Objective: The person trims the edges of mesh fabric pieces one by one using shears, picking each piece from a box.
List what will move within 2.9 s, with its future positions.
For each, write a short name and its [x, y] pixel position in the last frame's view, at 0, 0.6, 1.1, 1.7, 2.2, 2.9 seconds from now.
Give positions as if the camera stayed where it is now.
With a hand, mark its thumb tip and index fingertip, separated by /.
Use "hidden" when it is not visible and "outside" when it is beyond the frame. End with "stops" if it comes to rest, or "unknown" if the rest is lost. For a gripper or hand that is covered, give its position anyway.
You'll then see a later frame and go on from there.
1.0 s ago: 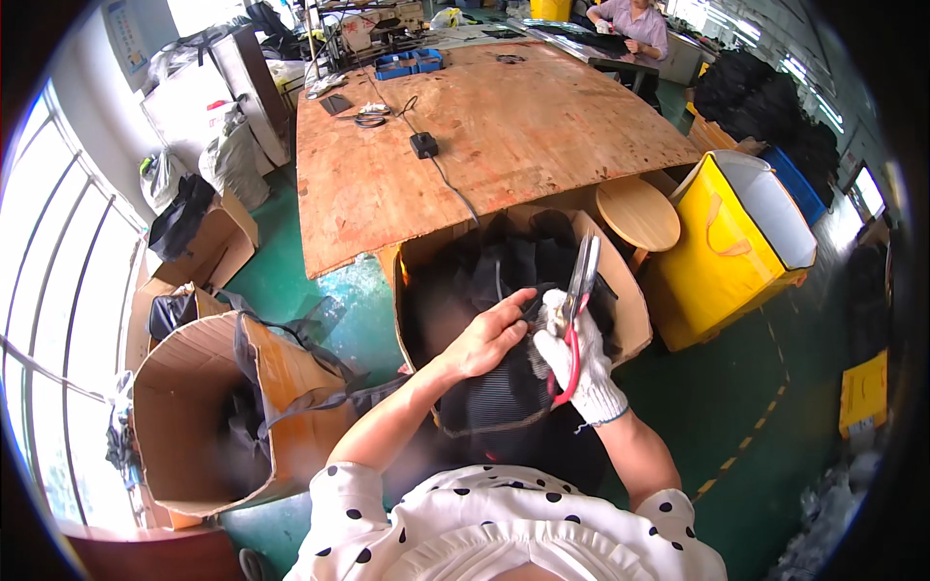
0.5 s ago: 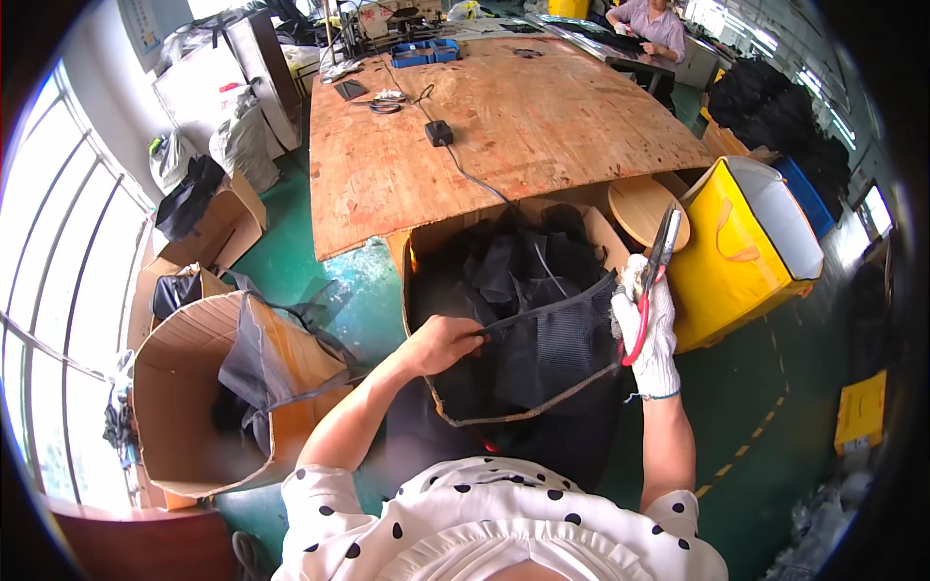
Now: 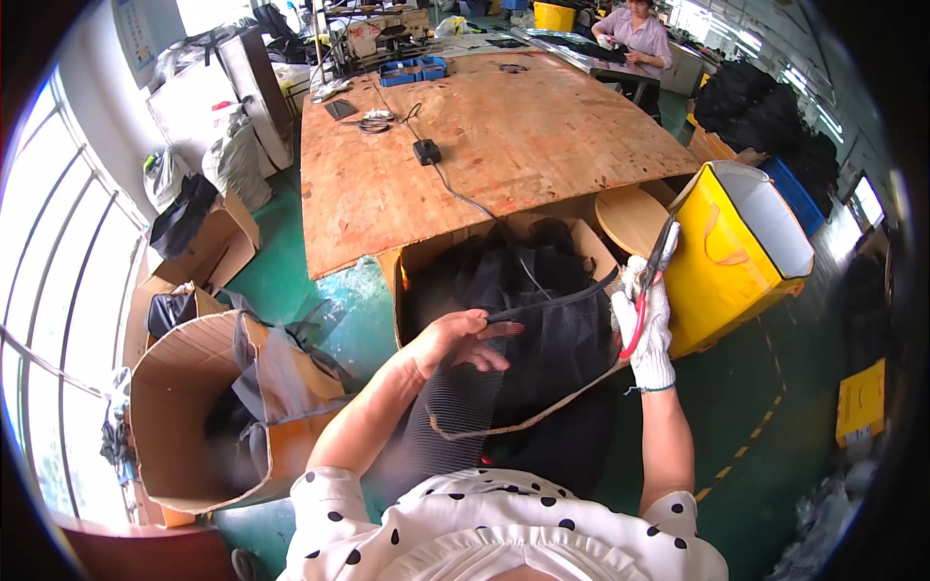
red-handled shears: [647, 286] [647, 377] [580, 379] [569, 352] [593, 323] [644, 281]
black mesh fabric piece: [458, 399] [512, 377] [501, 396] [501, 396] [502, 389] [314, 420]
black mesh fabric piece: [564, 337] [552, 273] [554, 276] [555, 275] [554, 291] [555, 353]
left hand: [483, 319]/[495, 329] [525, 295]/[537, 301] [524, 315]/[543, 312] [523, 317]/[538, 319] [529, 315]/[542, 302] [482, 341]/[480, 314]
right hand: [648, 267]/[641, 274] [644, 351]/[637, 356] [572, 380]/[560, 393] [566, 354]/[549, 370] [562, 340]/[570, 311] [649, 266]/[635, 259]

